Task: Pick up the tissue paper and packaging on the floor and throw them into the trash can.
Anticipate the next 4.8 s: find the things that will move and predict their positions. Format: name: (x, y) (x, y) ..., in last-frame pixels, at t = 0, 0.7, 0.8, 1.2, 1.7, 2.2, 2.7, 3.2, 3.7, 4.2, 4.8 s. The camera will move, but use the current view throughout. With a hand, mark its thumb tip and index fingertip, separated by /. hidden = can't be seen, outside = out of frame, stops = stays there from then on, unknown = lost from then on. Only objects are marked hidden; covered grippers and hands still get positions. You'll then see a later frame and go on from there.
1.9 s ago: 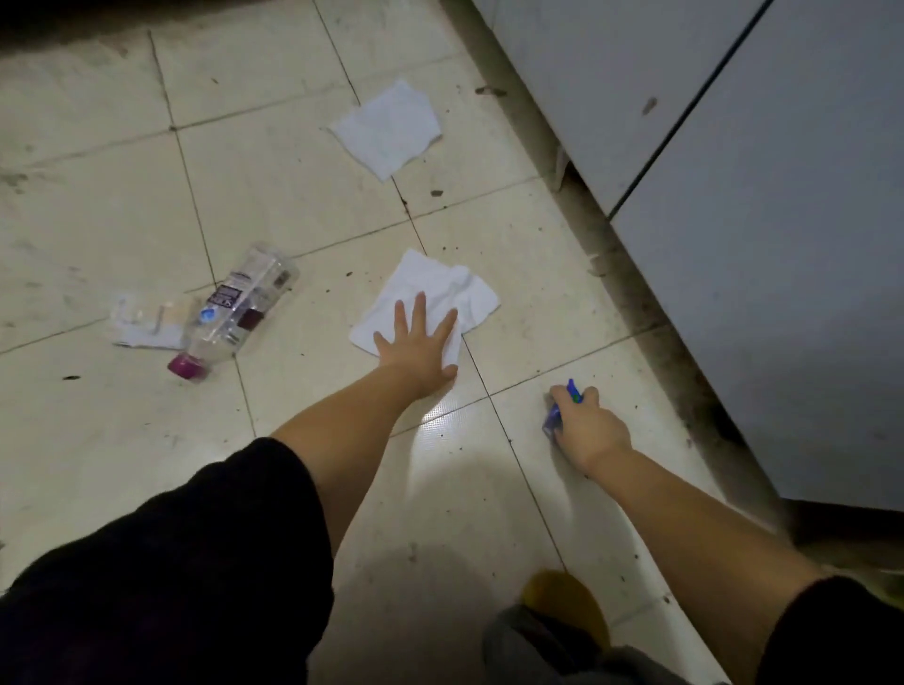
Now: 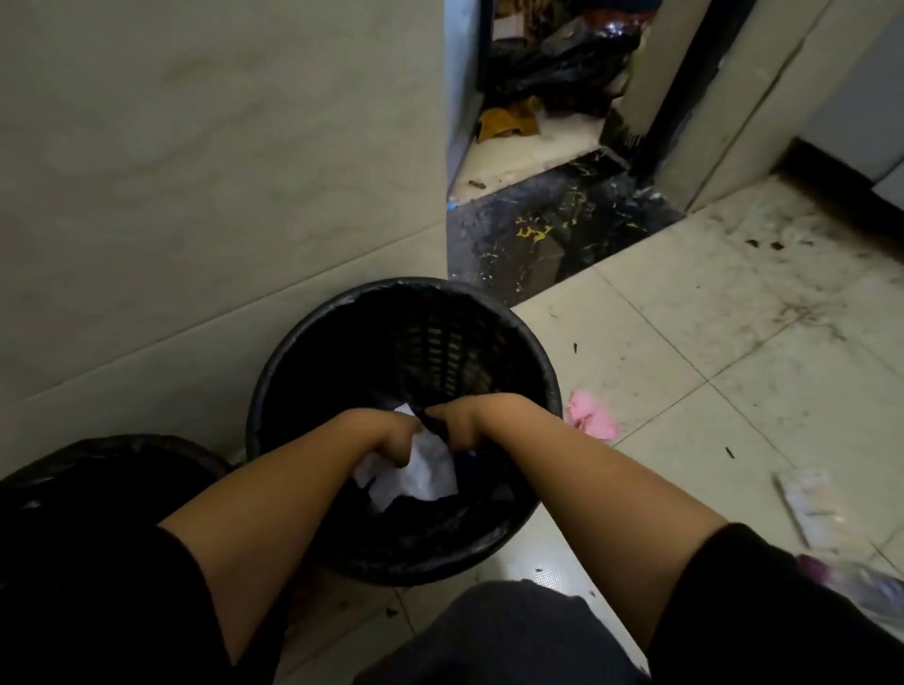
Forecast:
white tissue: (410, 468) hidden hidden hidden (389, 451) stops
crumpled pink paper: (590, 415) (590, 415) (592, 420) (599, 440) (662, 419) (433, 426) (421, 448) stops
clear bottle with purple cap: (859, 586) (859, 586) (859, 586) (886, 618) (759, 466) (603, 418) (399, 362) (123, 598) (204, 621) hidden hidden
left hand: (403, 455)/(411, 433) (709, 401)/(713, 386) (680, 428)/(688, 404) (590, 467)/(596, 446) (665, 435)/(670, 435) (422, 465)/(429, 440) (262, 636)/(246, 591) outside outside (537, 632)/(476, 536) outside
right hand: (448, 450)/(428, 426) (869, 498)/(844, 466) (872, 567)/(873, 515) (856, 625)/(862, 573) (749, 475)/(781, 448) (583, 429)/(616, 374) (376, 417)/(408, 303) (119, 640)/(130, 566) (167, 622)/(148, 567) (626, 474)/(585, 418) outside

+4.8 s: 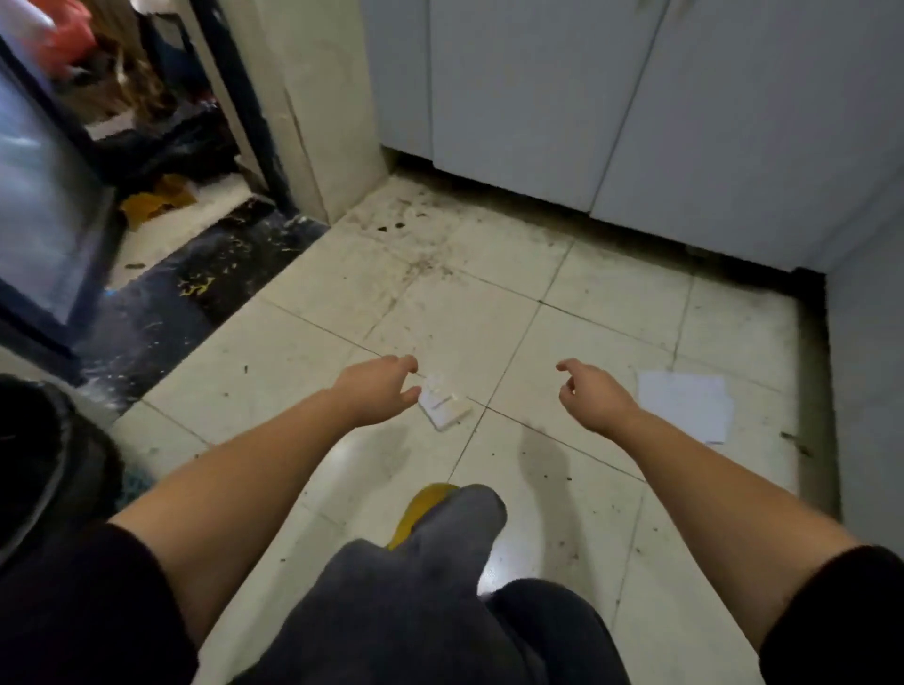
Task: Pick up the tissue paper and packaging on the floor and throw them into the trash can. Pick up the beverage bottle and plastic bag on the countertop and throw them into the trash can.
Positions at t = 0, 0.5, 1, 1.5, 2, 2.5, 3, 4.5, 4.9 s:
flat white and yellow packet: (442, 404) (432, 393) (475, 399) (467, 396) (174, 379) outside hidden hidden hidden
white tissue: (685, 404) (680, 398) (660, 422) (548, 378) (176, 376) outside outside outside hidden
left hand: (421, 384)/(413, 364) (464, 427)/(453, 396) (468, 409)/(479, 395) (450, 397)/(468, 386) (147, 391)/(175, 394) outside outside/(16, 537) outside unknown
right hand: (565, 384)/(559, 364) (639, 428)/(639, 400) (629, 435)/(629, 436) (576, 404)/(567, 405) (279, 385)/(269, 388) outside (22, 550)/(33, 533) outside unknown

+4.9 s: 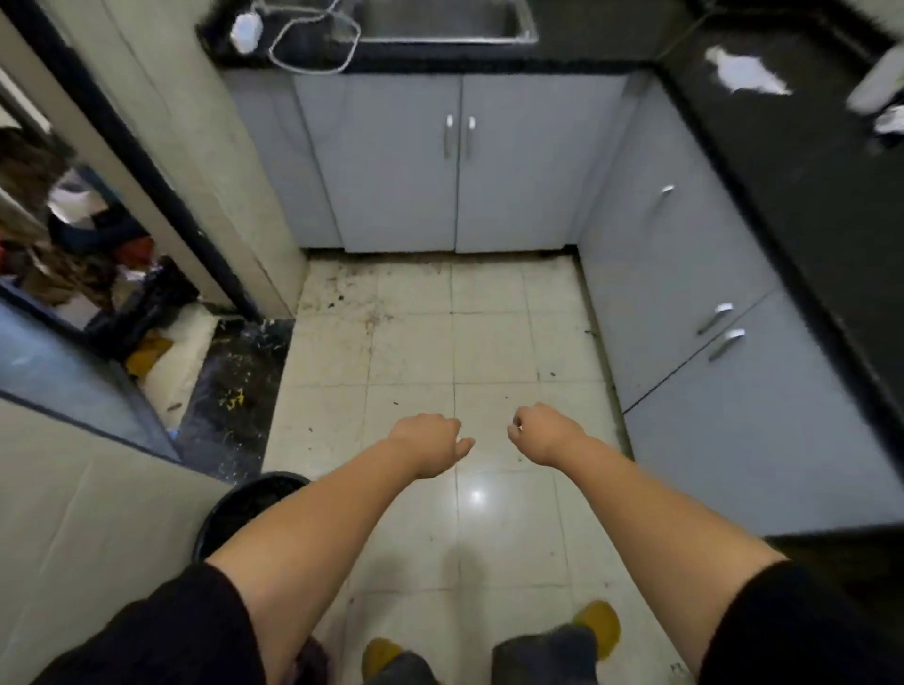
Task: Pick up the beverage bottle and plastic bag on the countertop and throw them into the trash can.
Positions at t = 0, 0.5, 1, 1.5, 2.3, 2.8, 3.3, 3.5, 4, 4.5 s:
red and blue beverage bottle: hidden outside outside outside outside outside (876, 216) (710, 230) (376, 517) outside
clear plastic bag: hidden outside outside outside outside outside (743, 253) (618, 286) (290, 653) outside
left hand: (472, 434)/(450, 431) (785, 389)/(733, 383) outside outside outside outside (740, 260)/(755, 262) (617, 298)/(634, 305) outside outside
right hand: (513, 420)/(520, 423) (862, 390)/(861, 420) outside outside outside outside (892, 287)/outside (754, 301)/(756, 288) (447, 575)/(452, 555) outside/(263, 681)

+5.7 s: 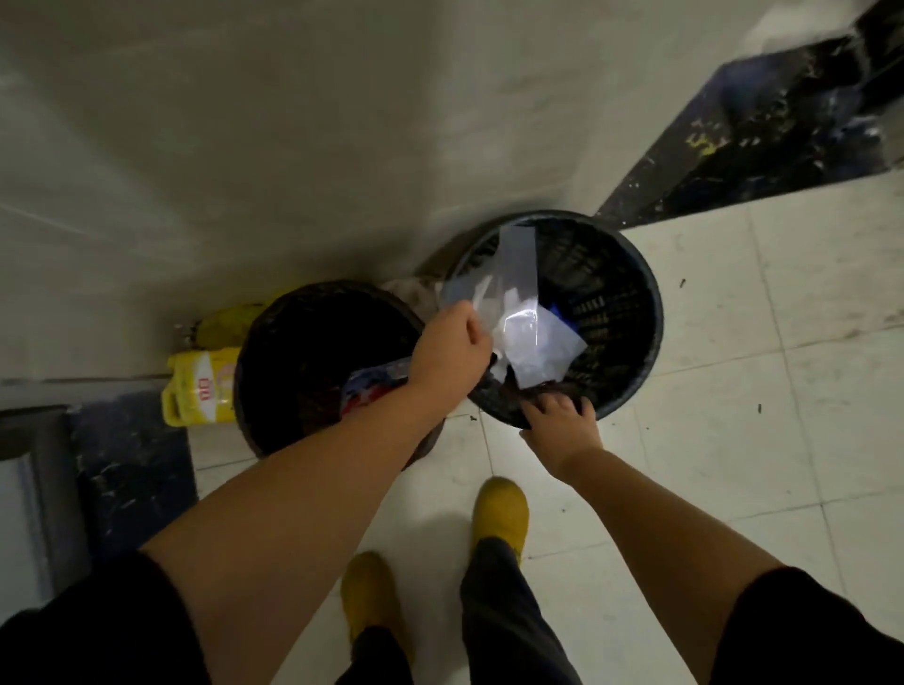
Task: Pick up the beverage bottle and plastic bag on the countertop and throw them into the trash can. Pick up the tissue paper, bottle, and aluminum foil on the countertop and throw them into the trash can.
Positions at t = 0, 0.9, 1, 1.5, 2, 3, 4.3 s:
clear plastic bag: (506, 301) (530, 332) stops
left hand: (477, 332)/(474, 341) (444, 383)/(441, 367) (441, 433)/(433, 401) unknown
right hand: (522, 427)/(523, 397) (562, 432)/(572, 382) (584, 467)/(606, 375) unknown

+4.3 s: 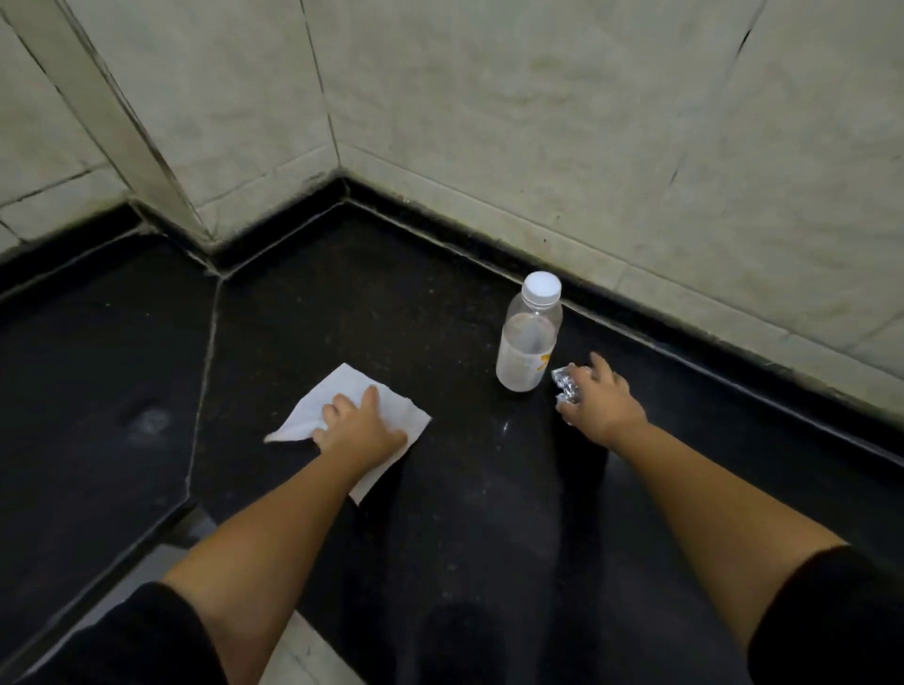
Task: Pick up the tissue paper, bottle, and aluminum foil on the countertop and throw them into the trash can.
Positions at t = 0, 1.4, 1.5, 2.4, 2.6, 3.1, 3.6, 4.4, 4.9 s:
white tissue: (353, 421) (355, 492) (336, 520) hidden hidden hidden hidden hidden hidden
small bottle with white cap and label: (528, 335) (528, 353) (511, 368) outside outside hidden hidden hidden hidden
crumpled aluminum foil: (569, 384) (607, 382) (604, 404) outside hidden hidden hidden hidden hidden
left hand: (400, 430)/(373, 389) (382, 502)/(388, 480) (366, 527)/(371, 500) unknown
right hand: (558, 406)/(568, 368) (576, 323)/(589, 310) (566, 342)/(577, 326) outside unknown

